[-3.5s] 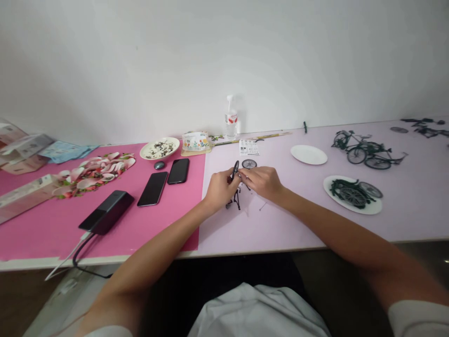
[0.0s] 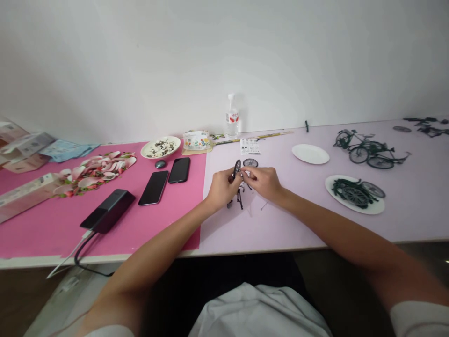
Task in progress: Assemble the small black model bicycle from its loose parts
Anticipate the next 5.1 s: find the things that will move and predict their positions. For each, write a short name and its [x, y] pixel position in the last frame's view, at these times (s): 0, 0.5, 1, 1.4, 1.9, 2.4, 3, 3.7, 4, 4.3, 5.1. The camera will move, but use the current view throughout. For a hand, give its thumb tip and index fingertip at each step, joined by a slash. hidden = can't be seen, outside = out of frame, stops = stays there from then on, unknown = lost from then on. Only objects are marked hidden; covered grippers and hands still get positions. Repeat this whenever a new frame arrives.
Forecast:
left hand: [240, 174]/[238, 184] [240, 174]/[239, 182] [240, 174]/[239, 182] [240, 174]/[241, 179] [240, 174]/[242, 175] [240, 173]/[242, 168] [240, 174]/[242, 169] [239, 174]/[242, 172] [241, 172]/[236, 183] [241, 173]/[238, 183] [239, 173]/[240, 178]

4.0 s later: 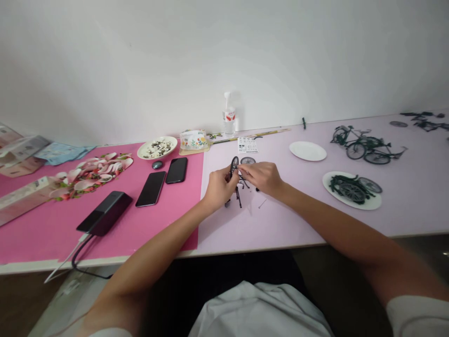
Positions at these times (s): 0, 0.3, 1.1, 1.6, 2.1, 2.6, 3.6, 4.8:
left hand: [238, 171]/[234, 183] [238, 172]/[236, 182] [236, 172]/[237, 177] [237, 173]/[237, 166] [236, 174]/[235, 163] [239, 171]/[239, 170] [238, 171]/[234, 183] [237, 172]/[237, 163]

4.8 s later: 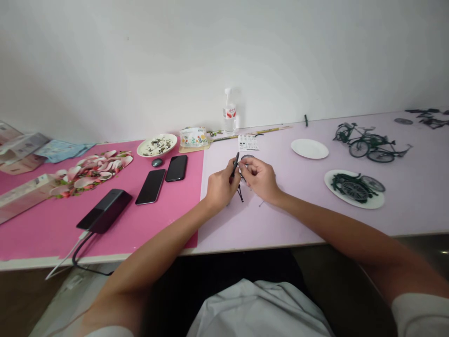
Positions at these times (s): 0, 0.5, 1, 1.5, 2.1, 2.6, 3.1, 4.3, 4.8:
left hand: [237, 171]/[237, 161] [237, 170]/[237, 162] [242, 168]/[240, 175] [238, 169]/[235, 181] [238, 169]/[238, 175] [237, 170]/[234, 157] [237, 170]/[234, 156] [238, 170]/[240, 176] [237, 168]/[238, 177]

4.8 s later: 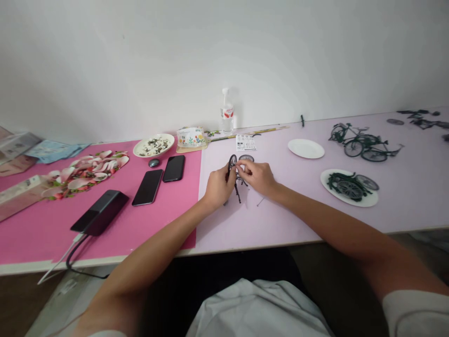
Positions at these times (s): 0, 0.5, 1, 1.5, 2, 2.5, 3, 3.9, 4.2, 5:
small black model bicycle frame with one wheel: [235, 176] [235, 176] [234, 175] [235, 175] [236, 176] [236, 177] [237, 169] [230, 162] stops
left hand: [235, 168]/[236, 177] [234, 169]/[235, 176] [234, 169]/[232, 158] [235, 170]/[232, 157] [236, 168]/[236, 164] [238, 169]/[238, 172] [236, 162]/[236, 161] [220, 153]/[224, 157] [220, 152]/[223, 157] [227, 158]/[223, 158]
right hand: [237, 168]/[235, 167] [238, 168]/[236, 167] [236, 164]/[237, 167] [236, 163]/[237, 168] [240, 164]/[237, 166] [236, 167]/[236, 168] [241, 161]/[240, 159] [235, 167]/[244, 153] [237, 164]/[247, 153] [242, 158]/[251, 152]

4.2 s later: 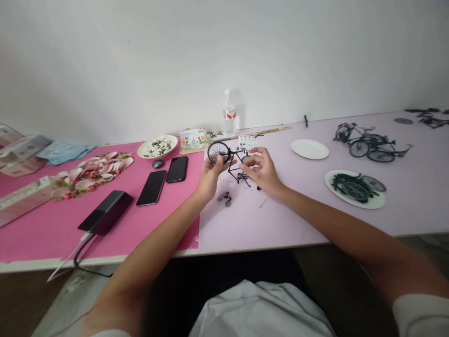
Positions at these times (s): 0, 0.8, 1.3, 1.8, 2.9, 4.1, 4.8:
small black rounded bicycle part: [259, 188] [259, 188] [259, 188] [260, 188] [251, 163] [245, 162] [245, 163]
left hand: [223, 153]/[225, 158] [229, 159]/[226, 159] [225, 157]/[224, 158] [224, 158]/[224, 159] [231, 159]/[227, 159] [234, 161]/[230, 160] [231, 163]/[228, 159]
right hand: [240, 165]/[250, 154] [244, 159]/[254, 153] [242, 160]/[244, 160] [252, 188]/[255, 180] [249, 162]/[248, 160] [247, 160]/[244, 164] [247, 162]/[243, 167]

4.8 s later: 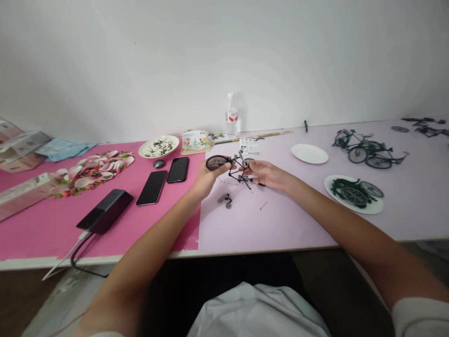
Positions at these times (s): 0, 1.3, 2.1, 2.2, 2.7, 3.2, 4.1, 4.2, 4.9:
small black rounded bicycle part: [247, 166] [246, 175] [246, 174] [246, 170] [242, 164] [246, 164] hidden hidden hidden
left hand: [233, 165]/[230, 161] [233, 169]/[232, 165] [234, 175]/[233, 167] [234, 174]/[232, 166] [235, 171]/[229, 167] [237, 169]/[232, 169] [238, 172]/[231, 167] [236, 170]/[226, 163] [227, 163]/[224, 164]
right hand: [248, 165]/[244, 169] [249, 178]/[242, 181] [247, 184]/[244, 183] [248, 179]/[243, 179] [243, 169]/[241, 167] [245, 169]/[243, 168] [245, 163]/[246, 163] [245, 163]/[245, 164] [241, 167]/[243, 173]

